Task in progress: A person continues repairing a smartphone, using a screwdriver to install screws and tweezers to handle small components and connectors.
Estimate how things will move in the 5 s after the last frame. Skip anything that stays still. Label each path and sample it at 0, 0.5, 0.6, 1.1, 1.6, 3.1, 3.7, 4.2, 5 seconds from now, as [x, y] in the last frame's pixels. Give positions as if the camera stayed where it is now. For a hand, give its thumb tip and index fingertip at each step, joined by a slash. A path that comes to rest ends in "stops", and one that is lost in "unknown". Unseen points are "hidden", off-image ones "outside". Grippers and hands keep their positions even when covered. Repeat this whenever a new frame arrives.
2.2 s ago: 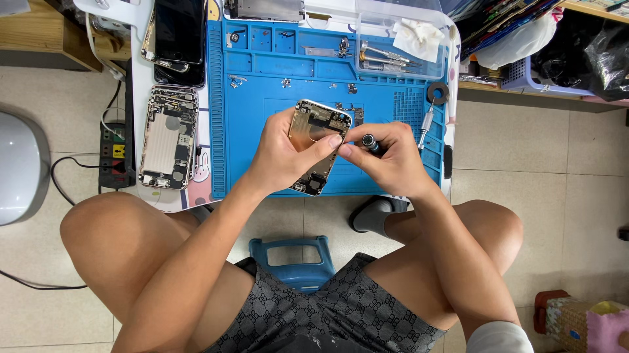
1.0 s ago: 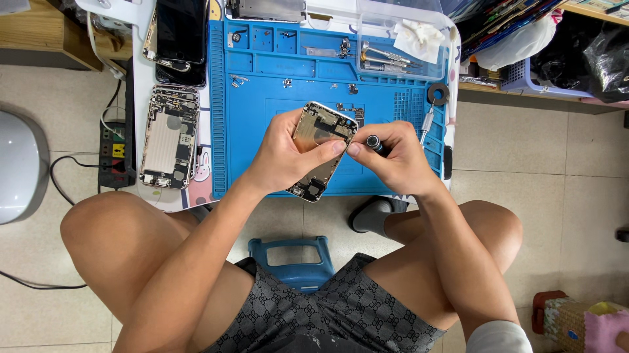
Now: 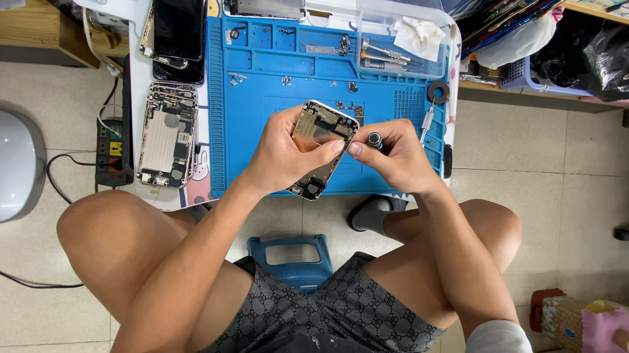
blue precision screwdriver: [378, 144] [378, 142] [398, 130] [424, 108] [411, 108] [426, 91] [444, 92] [443, 92] [427, 105]
left hand: [339, 142]/[339, 132] [336, 140]/[336, 128] [336, 130]/[333, 125] [330, 144]/[324, 130] [321, 152]/[314, 135] [332, 134]/[331, 133] [331, 133]/[332, 133] [332, 127]/[336, 123] [345, 134]/[347, 127]
right hand: [348, 142]/[351, 158] [352, 142]/[341, 145] [367, 120]/[353, 112] [419, 107]/[412, 98] [409, 109]/[403, 101] [419, 94]/[418, 91] [426, 77]/[422, 94] [422, 82]/[421, 90] [429, 88]/[414, 102]

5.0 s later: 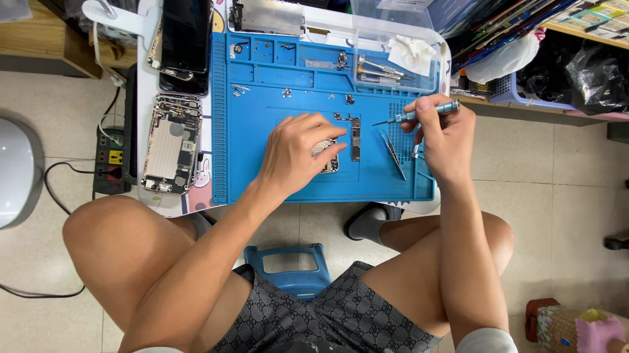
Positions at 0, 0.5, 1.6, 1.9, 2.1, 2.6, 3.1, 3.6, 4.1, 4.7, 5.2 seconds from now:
blue precision screwdriver: [419, 115] [385, 122] [384, 120] [383, 119] [383, 119] [387, 118] [386, 118] [386, 118] [398, 113] [397, 113] [372, 124]
left hand: [342, 141]/[344, 135] [341, 137]/[346, 137] [337, 136]/[339, 137] [339, 138]/[337, 132] [337, 137]/[338, 136] [336, 135]/[340, 136] [337, 136]/[340, 137] [338, 137]/[341, 135] [306, 175]/[310, 134] [305, 176]/[314, 147] [298, 148]/[303, 143]
right hand: [420, 99]/[406, 112] [381, 109]/[373, 121] [375, 108]/[370, 121] [374, 107]/[371, 120] [374, 109]/[371, 120] [382, 106]/[375, 119] [379, 107]/[373, 120] [377, 108]/[372, 121] [403, 102]/[386, 110] [416, 97]/[396, 108] [380, 110]/[377, 120]

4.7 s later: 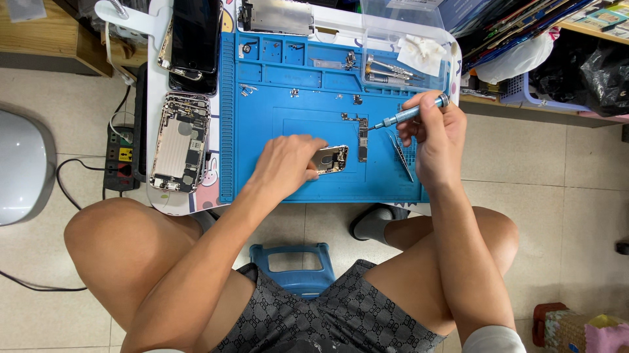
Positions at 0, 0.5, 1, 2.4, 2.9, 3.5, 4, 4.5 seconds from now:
open gold smartphone housing: [314, 162] [312, 146] [309, 146] [309, 144] [309, 144] [306, 143] stops
blue precision screwdriver: [407, 115] [381, 126] [352, 133] [337, 134] [326, 134] [318, 135] [315, 130] hidden
left hand: [312, 177]/[322, 148] [306, 149]/[311, 144] [305, 145]/[305, 149] [305, 147]/[304, 145] [304, 146]/[302, 145] [299, 142]/[295, 148] [297, 144]/[294, 148] [301, 147]/[295, 147]
right hand: [426, 99]/[406, 110] [389, 111]/[386, 121] [340, 129]/[345, 133] [330, 131]/[333, 133] [324, 131]/[322, 129] [319, 127]/[318, 126] stops

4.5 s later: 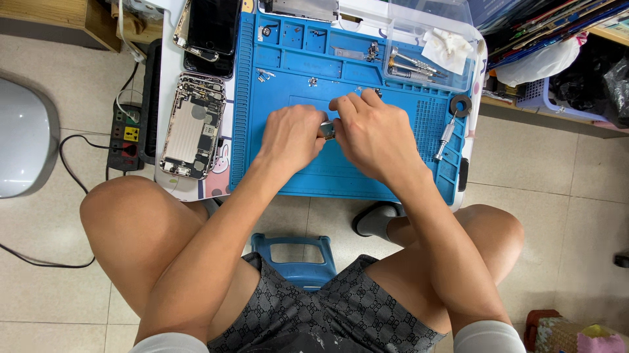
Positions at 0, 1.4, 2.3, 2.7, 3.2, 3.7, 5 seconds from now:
open gold smartphone housing: [318, 131] [319, 132] [322, 131] [325, 130] [344, 115] [353, 133] [354, 151]
blue precision screwdriver: hidden hidden hidden [390, 123] [455, 122] [397, 133] hidden
left hand: [317, 137]/[311, 136] [315, 134]/[310, 137] [318, 133]/[313, 136] [319, 134]/[316, 138] [364, 116]/[345, 133] [369, 135]/[349, 146] [367, 164]/[353, 162]
right hand: [336, 116]/[343, 120] [334, 115]/[338, 116] [341, 112]/[348, 112] [390, 113]/[382, 101] [473, 88]/[445, 109] [368, 142]/[364, 125] [371, 175]/[351, 119]

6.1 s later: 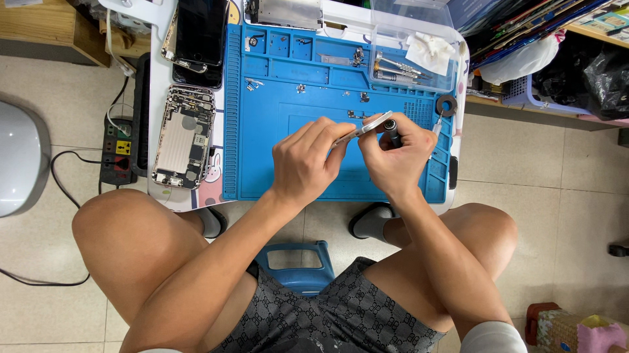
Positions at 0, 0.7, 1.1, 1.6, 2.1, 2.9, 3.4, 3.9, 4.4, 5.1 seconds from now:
open gold smartphone housing: [350, 136] [354, 137] [334, 124] [335, 129] [336, 133] [333, 142] [337, 143] [333, 145] [336, 150] [322, 175]
blue precision screwdriver: [393, 135] [396, 136] [389, 131] [382, 128] [382, 127] [387, 120] [384, 122] [380, 118] [384, 123] [368, 143]
left hand: [348, 133]/[354, 132] [352, 133]/[355, 136] [341, 120]/[330, 128] [349, 128]/[341, 135] [354, 125]/[344, 139] [340, 117]/[315, 153] [347, 119]/[320, 153] [342, 118]/[315, 153] [345, 123]/[317, 158] [337, 140]/[324, 156]
right hand: [371, 122]/[364, 126] [370, 123]/[365, 127] [360, 114]/[361, 119] [356, 108]/[353, 104] [358, 108]/[354, 104] [358, 115]/[357, 108] [354, 114]/[354, 113] [360, 123]/[349, 116] [359, 122]/[352, 120] [336, 144]/[332, 139]

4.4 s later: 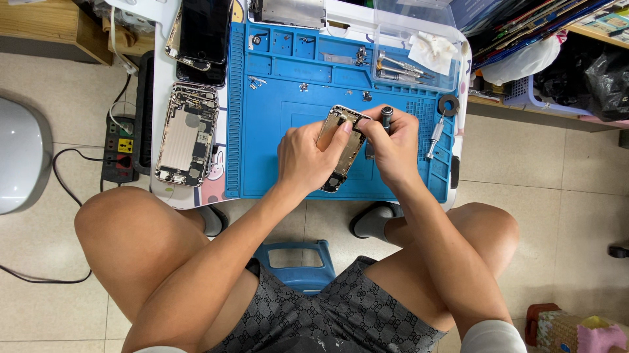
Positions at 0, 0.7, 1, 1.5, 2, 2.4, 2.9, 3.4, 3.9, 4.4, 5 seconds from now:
open gold smartphone housing: [338, 148] [325, 173] [325, 174] [326, 169] [321, 178] [323, 176] [322, 171] [332, 148] [335, 157] [325, 148] [326, 146]
blue precision screwdriver: [386, 122] [370, 142] [371, 144] [366, 144] [358, 152] [359, 152] [363, 146] [380, 135] [374, 131] [357, 131] [403, 117]
left hand: [348, 121]/[320, 157] [339, 139]/[326, 154] [341, 141]/[327, 156] [338, 142]/[325, 154] [330, 154]/[317, 162] [328, 154]/[318, 162] [332, 148]/[318, 158] [327, 143]/[326, 128] [320, 144]/[315, 123] [300, 142]/[289, 118] [293, 137]/[296, 126]
right hand: [361, 121]/[354, 118] [339, 142]/[334, 138] [342, 144]/[335, 139] [347, 137]/[339, 134] [343, 146]/[335, 143] [342, 148]/[338, 142] [347, 145]/[344, 141] [361, 132]/[357, 128] [352, 127]/[349, 120] [345, 135]/[339, 132] [405, 97]/[386, 98]

